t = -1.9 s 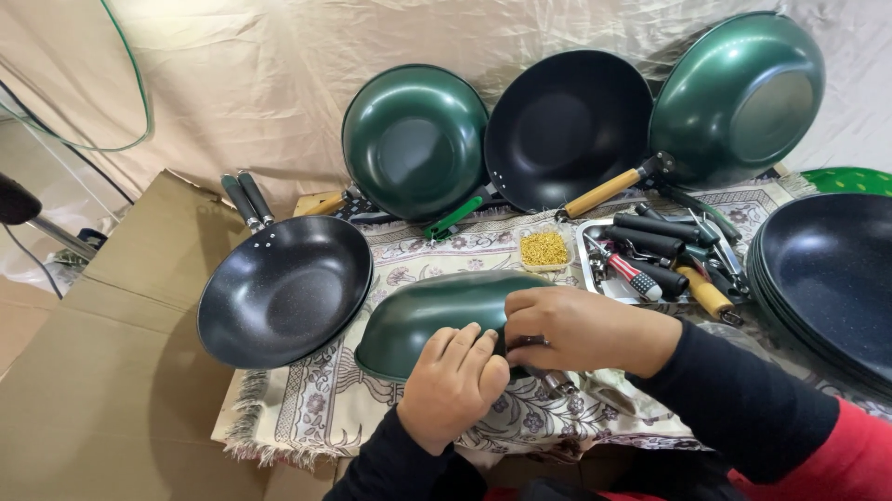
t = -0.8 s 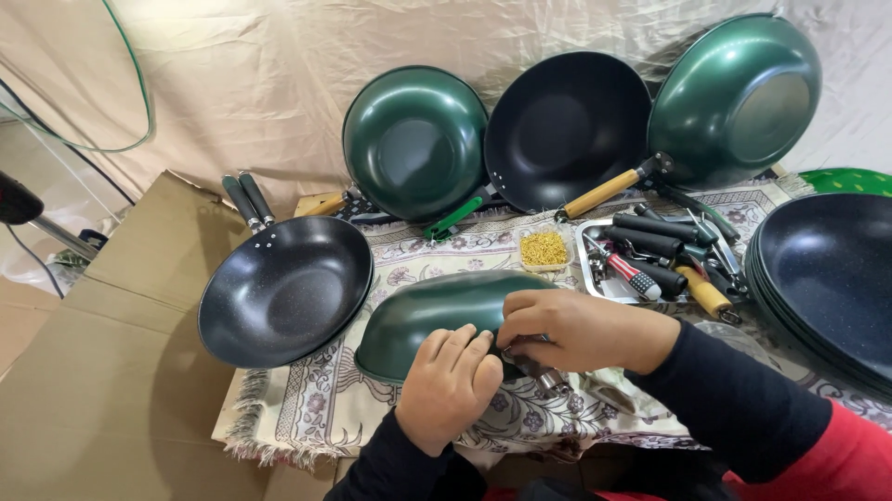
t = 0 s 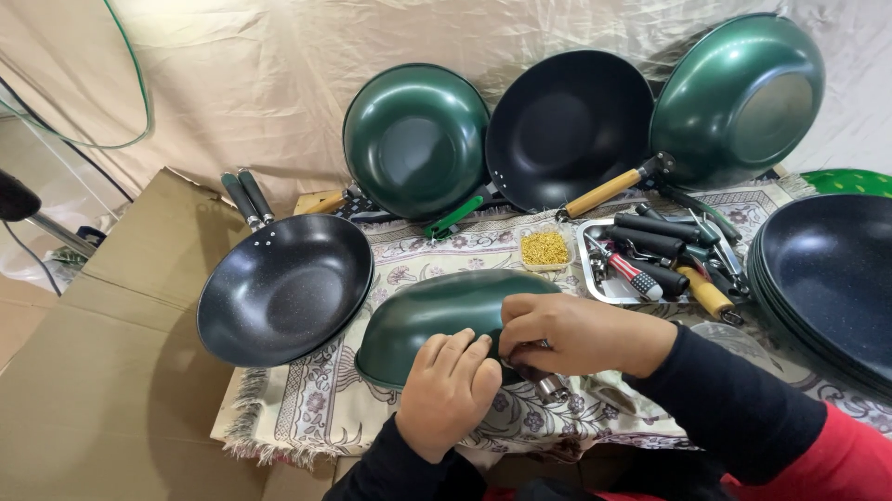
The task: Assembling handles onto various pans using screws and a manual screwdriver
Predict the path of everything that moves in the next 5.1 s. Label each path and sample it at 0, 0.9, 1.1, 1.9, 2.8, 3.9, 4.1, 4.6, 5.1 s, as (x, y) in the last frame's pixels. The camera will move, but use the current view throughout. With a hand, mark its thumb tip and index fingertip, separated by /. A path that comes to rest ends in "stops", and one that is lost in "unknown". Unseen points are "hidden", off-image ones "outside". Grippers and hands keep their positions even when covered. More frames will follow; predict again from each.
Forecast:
left hand: (492, 355)/(485, 370) (488, 355)/(483, 373) (486, 356)/(485, 373) (484, 360)/(484, 373) (481, 362)/(483, 373) (479, 369)/(482, 371) (476, 370)/(482, 373) (476, 369)/(480, 372) (471, 388)/(486, 374)
right hand: (515, 359)/(506, 359) (516, 353)/(503, 361) (506, 369)/(513, 356) (512, 362)/(510, 358) (512, 356)/(501, 359) (508, 358)/(504, 361) (505, 363)/(507, 359) (508, 362)/(501, 366) (503, 382)/(511, 370)

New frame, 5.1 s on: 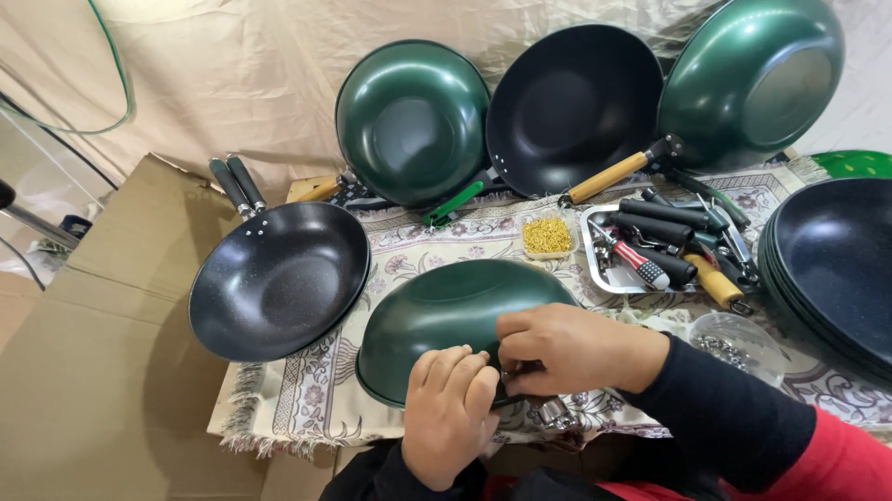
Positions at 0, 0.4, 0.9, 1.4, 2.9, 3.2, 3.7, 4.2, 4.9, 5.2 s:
green wok with black interior and metal handle bracket: (460, 320) (465, 329) (473, 328) (444, 321) (497, 363) (490, 358) (487, 350) (482, 356) (476, 362) (496, 352)
stars-and-stripes screwdriver: (637, 260) (637, 260) (637, 260) (637, 260) (637, 260) (637, 260) (627, 254) (616, 257) (544, 281) (465, 305)
left hand: (474, 389)/(490, 375) (482, 390)/(490, 372) (482, 394)/(491, 370) (425, 402)/(419, 371) (405, 388)/(385, 362) (395, 396)/(362, 382) (521, 444)/(505, 420) (509, 445)/(504, 416) (474, 398)/(468, 391) (399, 360)/(389, 341)
right hand: (508, 383)/(516, 370) (510, 381)/(508, 389) (502, 386)/(514, 383) (559, 297)/(558, 261) (583, 313)/(577, 290) (572, 315)/(568, 296) (637, 276)/(626, 268) (630, 279)/(620, 260) (548, 310)/(553, 275) (480, 323)/(476, 294)

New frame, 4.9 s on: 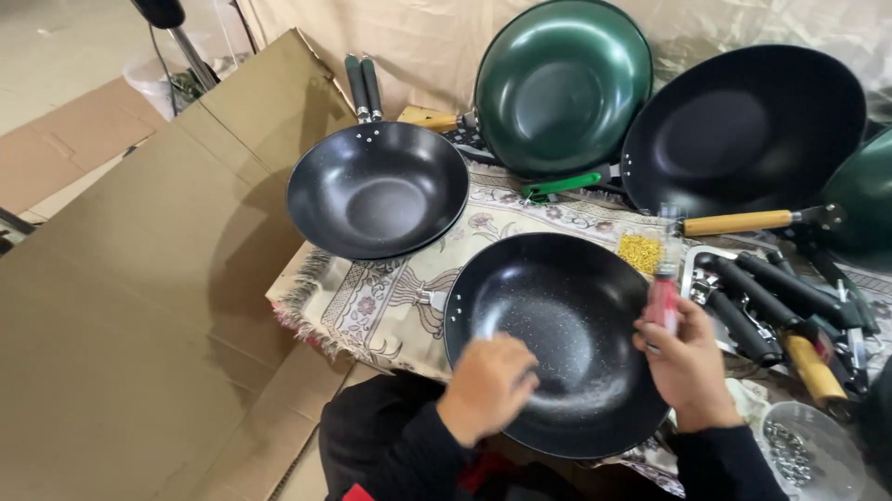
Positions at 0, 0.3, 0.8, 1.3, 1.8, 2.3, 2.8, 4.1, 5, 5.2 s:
stars-and-stripes screwdriver: (663, 296) (564, 287) (554, 309) (541, 311) (534, 312) (534, 311) (534, 309) (535, 305) (536, 305) (544, 298)
left hand: (540, 376)/(536, 367) (466, 310)/(465, 288) (465, 298)/(468, 286) (464, 301)/(470, 288) (462, 301)/(467, 294) (460, 303)/(464, 296) stops
right hand: (644, 326)/(662, 295) (562, 310)/(571, 281) (557, 320)/(559, 295) (547, 317)/(550, 314) (541, 334)/(537, 316) (543, 332)/(546, 309) (543, 322)/(547, 304) (545, 322)/(554, 296) (547, 318)/(549, 297) (558, 309)/(564, 289)

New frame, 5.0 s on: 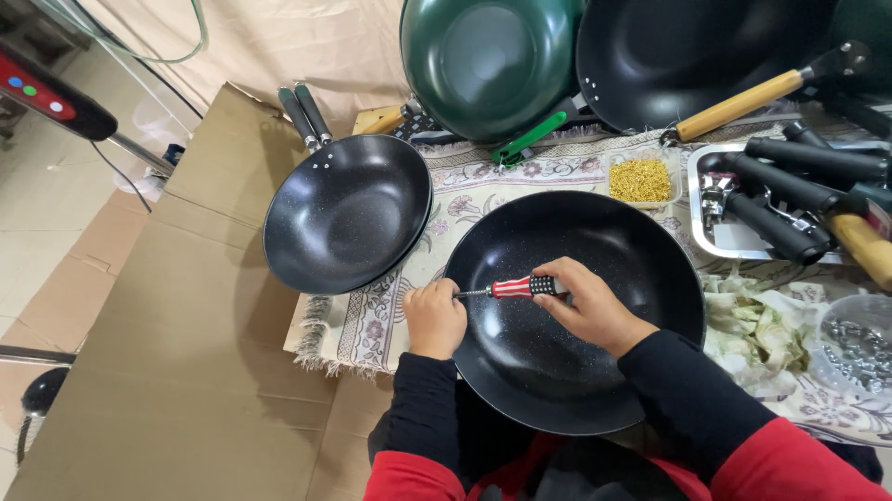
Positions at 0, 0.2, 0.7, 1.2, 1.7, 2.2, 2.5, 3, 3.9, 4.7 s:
left hand: (450, 300)/(456, 295) (452, 301)/(453, 289) (457, 320)/(456, 307) stops
right hand: (538, 293)/(534, 270) (546, 280)/(547, 257) (548, 288)/(546, 269) (541, 294)/(538, 274) (542, 293)/(540, 273) (545, 290)/(544, 272) (560, 299)/(547, 268) (548, 290)/(550, 271) (546, 295)/(541, 271) (555, 298)/(541, 274)

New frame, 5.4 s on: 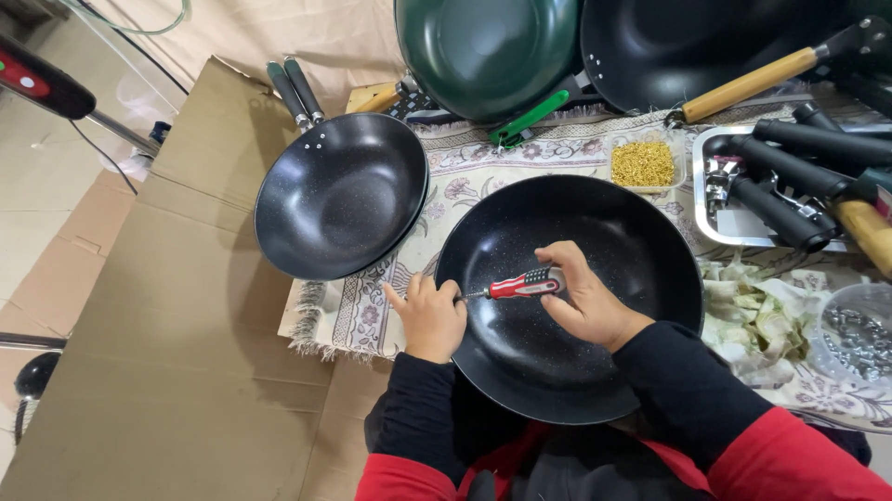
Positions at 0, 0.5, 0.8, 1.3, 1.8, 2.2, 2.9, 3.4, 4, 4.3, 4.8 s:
left hand: (456, 304)/(455, 298) (466, 308)/(457, 294) (460, 322)/(450, 293) (451, 317)/(450, 302) stops

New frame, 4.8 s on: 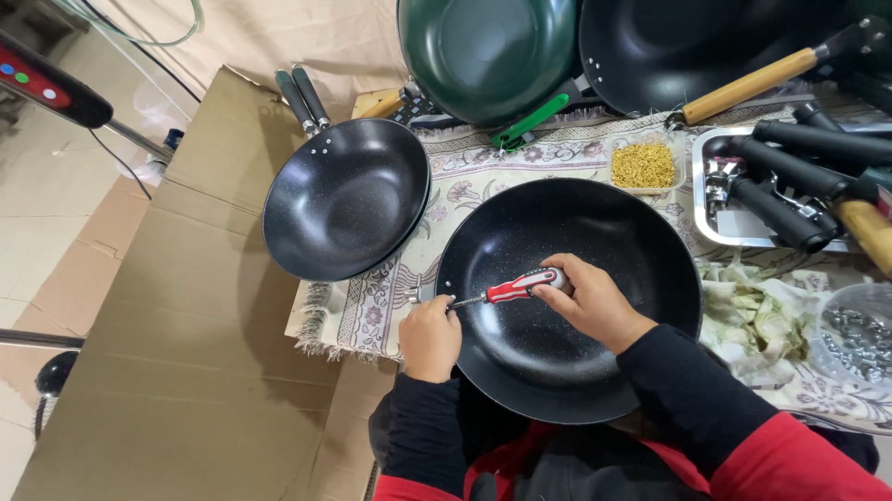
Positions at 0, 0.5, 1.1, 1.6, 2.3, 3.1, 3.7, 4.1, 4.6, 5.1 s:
green wok with black interior and metal handle bracket: (567, 301) (565, 301) (558, 301) (548, 294) (527, 292) (513, 301) (515, 287) (513, 288) (507, 310) (502, 310)
stars-and-stripes screwdriver: (511, 289) (512, 291) (637, 259) (748, 199) (753, 210) stops
left hand: (449, 314)/(451, 303) (449, 314)/(451, 304) (457, 318)/(446, 303) (474, 357)/(457, 352) (511, 398)/(507, 375) (565, 426)/(579, 383) (627, 407)/(618, 373) (654, 396)/(683, 344) (676, 344)/(686, 314) (672, 333)/(679, 303)
right hand: (539, 288)/(544, 265) (537, 289)/(545, 269) (682, 274)/(693, 256) (742, 226)/(756, 210) (620, 390)/(615, 362) (681, 369)/(666, 352) (714, 335)/(700, 323) (827, 273)/(816, 257) (821, 234)/(818, 222) (817, 248)/(833, 216)

